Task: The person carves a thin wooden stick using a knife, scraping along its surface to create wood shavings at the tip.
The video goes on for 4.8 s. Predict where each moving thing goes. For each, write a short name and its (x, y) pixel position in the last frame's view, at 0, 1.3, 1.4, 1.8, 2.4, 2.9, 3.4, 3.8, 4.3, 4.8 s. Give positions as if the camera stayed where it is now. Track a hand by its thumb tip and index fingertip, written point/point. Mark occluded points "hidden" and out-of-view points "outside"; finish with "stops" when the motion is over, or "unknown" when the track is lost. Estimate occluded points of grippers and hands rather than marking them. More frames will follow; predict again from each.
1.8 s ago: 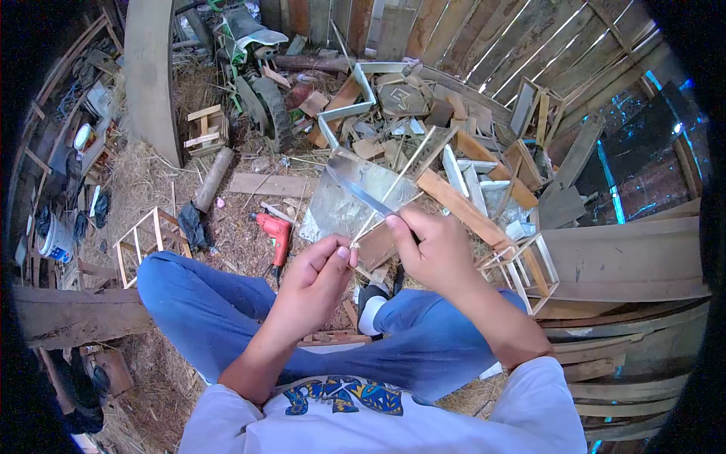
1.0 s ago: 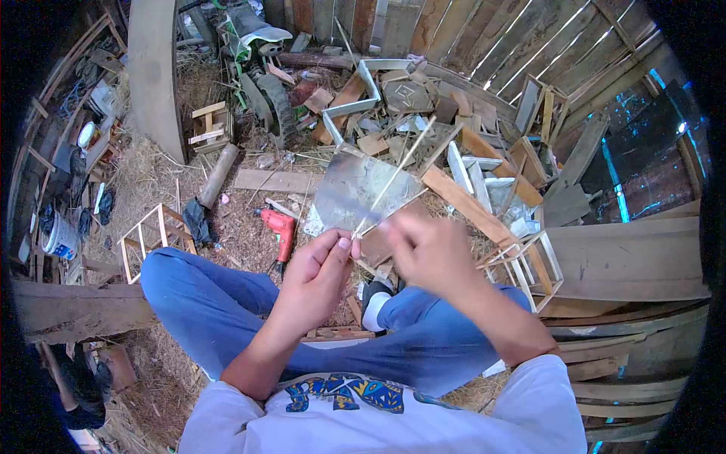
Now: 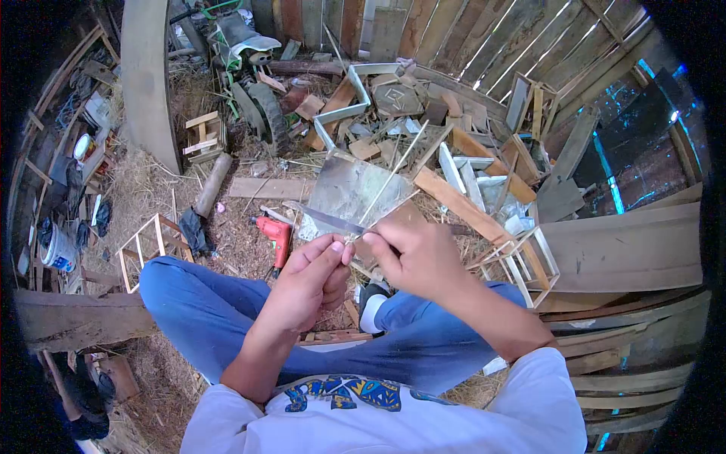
black-handled knife: (346, 226) (364, 211) (382, 176) (345, 225) (389, 174) (381, 178) (370, 191) stops
thin wooden stick: (383, 186) (377, 189) (373, 189) (380, 190) (379, 190) (376, 190) (373, 188) (370, 186) stops
right hand: (380, 225)/(397, 234) (371, 227)/(391, 236) (392, 200)/(408, 216) (372, 232)/(390, 240) (403, 197)/(413, 212) (394, 200)/(407, 213) (377, 222)/(393, 233) (382, 213)/(395, 223) (384, 218)/(394, 229) (388, 209)/(403, 225)

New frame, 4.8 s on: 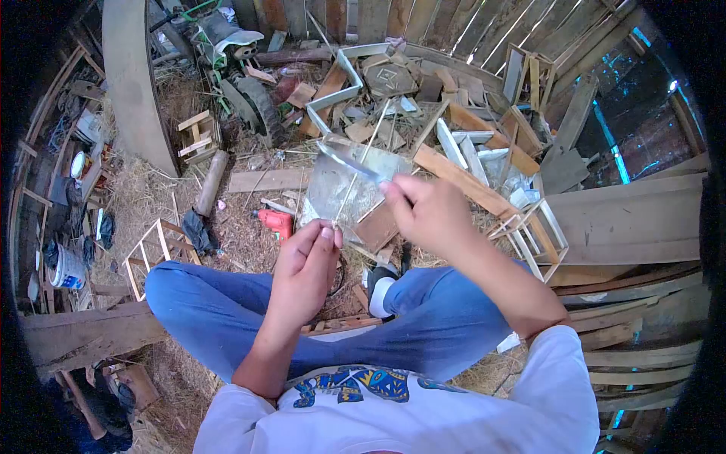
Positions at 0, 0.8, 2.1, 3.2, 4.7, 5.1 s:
black-handled knife: (365, 171) (338, 211) (444, 96) (440, 108) (427, 119) (425, 116)
thin wooden stick: (357, 171) (361, 171) (387, 167) (398, 192) (388, 233) (378, 221)
left hand: (329, 230)/(338, 247) (331, 232)/(341, 246) (347, 229)/(353, 243) (371, 241)/(379, 248) (382, 248)/(387, 258) (375, 240)/(374, 250)
right hand: (382, 190)/(400, 206) (355, 223)/(373, 232) (445, 111)/(432, 123) (426, 144)/(422, 146) (407, 151)/(415, 159) (419, 145)/(417, 154)

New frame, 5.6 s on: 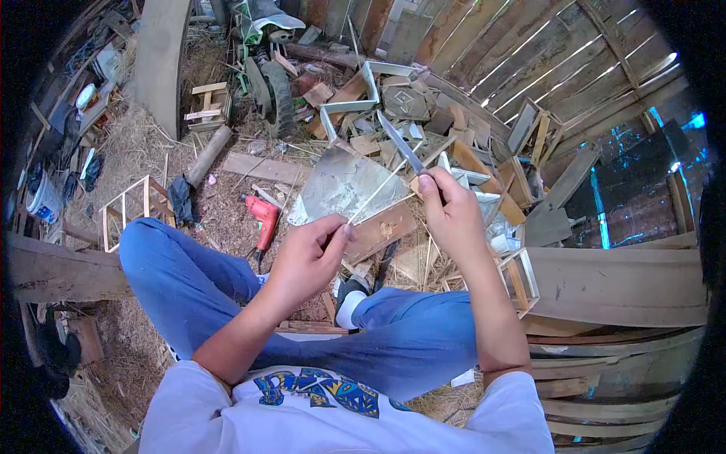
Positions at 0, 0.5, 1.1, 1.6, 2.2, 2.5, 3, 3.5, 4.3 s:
black-handled knife: (411, 157) (356, 197) (380, 175) (370, 184) (375, 184) (385, 173) (377, 183) (371, 189) (361, 197)
left hand: (346, 227)/(352, 237) (331, 226)/(334, 226) (336, 234)/(335, 233) (333, 233)/(334, 230) (334, 232)/(336, 228) (335, 232)/(336, 228) (337, 228)/(340, 222) stops
right hand: (422, 181)/(423, 183) (373, 210)/(385, 222) (389, 198)/(398, 209) (382, 205)/(390, 218) (385, 202)/(391, 215) (378, 214)/(383, 222) (386, 201)/(395, 214) (383, 204)/(393, 220) (377, 212)/(389, 222)

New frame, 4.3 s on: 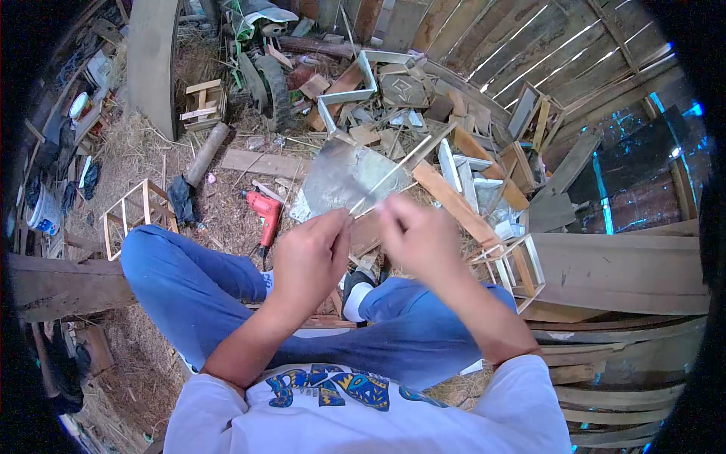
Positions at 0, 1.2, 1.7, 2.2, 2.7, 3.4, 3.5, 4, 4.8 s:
black-handled knife: (365, 192) (369, 188) (350, 202) (350, 202) (364, 201) (433, 147) (424, 158) (418, 172) (435, 156)
thin wooden stick: (368, 195) (369, 198) (363, 195) (364, 197) (369, 199) (292, 179) (281, 166) (310, 183) (358, 215)
left hand: (344, 224)/(347, 219) (348, 228)/(348, 223) (341, 223)/(345, 220) (344, 223)/(344, 222) (349, 226)/(348, 222) (321, 187)/(321, 188) (310, 181)/(311, 180) (322, 189)/(324, 188) (346, 220)/(343, 214)
right hand: (383, 207)/(395, 216) (384, 203)/(394, 212) (375, 209)/(388, 219) (380, 207)/(394, 215) (381, 214)/(395, 222) (434, 172)/(428, 185) (416, 181)/(411, 194) (379, 205)/(400, 202) (401, 194)/(423, 190)

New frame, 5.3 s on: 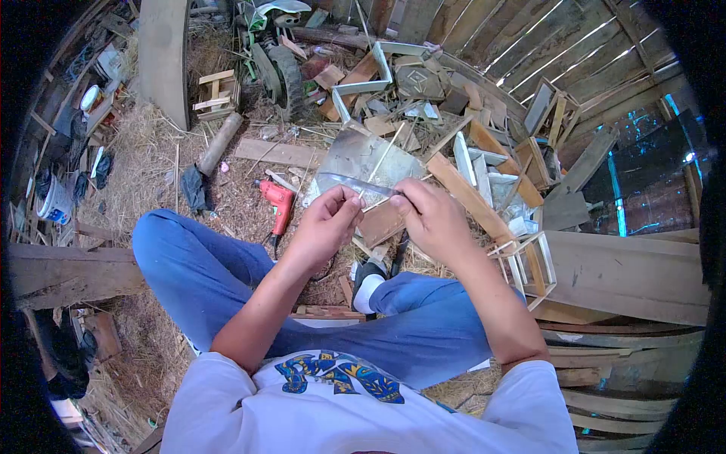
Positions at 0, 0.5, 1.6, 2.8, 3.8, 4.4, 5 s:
black-handled knife: (371, 187) (368, 186) (378, 159) (440, 142) (411, 171) (400, 165) (393, 168)
thin wooden stick: (363, 191) (363, 192) (360, 209) (366, 207) (377, 207) (370, 194) (368, 190)
left hand: (360, 199)/(361, 206) (361, 205)/(367, 218) (358, 213)/(365, 220) (363, 212)/(367, 220) (372, 220)/(373, 227) (363, 200)/(367, 209) (359, 202)/(367, 211)
right hand: (394, 200)/(401, 195) (388, 200)/(396, 197) (393, 172)/(398, 171) (443, 156)/(444, 161) (419, 188)/(427, 186) (418, 182)/(424, 179) (404, 183)/(412, 182)

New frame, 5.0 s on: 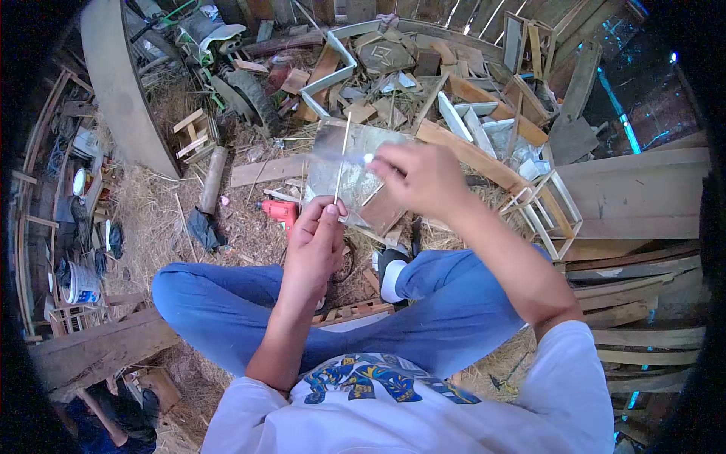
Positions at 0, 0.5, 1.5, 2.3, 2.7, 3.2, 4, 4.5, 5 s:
black-handled knife: (356, 159) (368, 148) (348, 172) (359, 158) (346, 185) (395, 110) (380, 128) (349, 183) (343, 191)
right hand: (371, 171)/(383, 166) (384, 160)/(398, 163) (363, 182)/(376, 180) (382, 165)/(390, 162) (362, 188)/(373, 185) (403, 125)/(412, 124) (396, 145)/(409, 148) (369, 190)/(381, 183) (365, 196)/(380, 188)

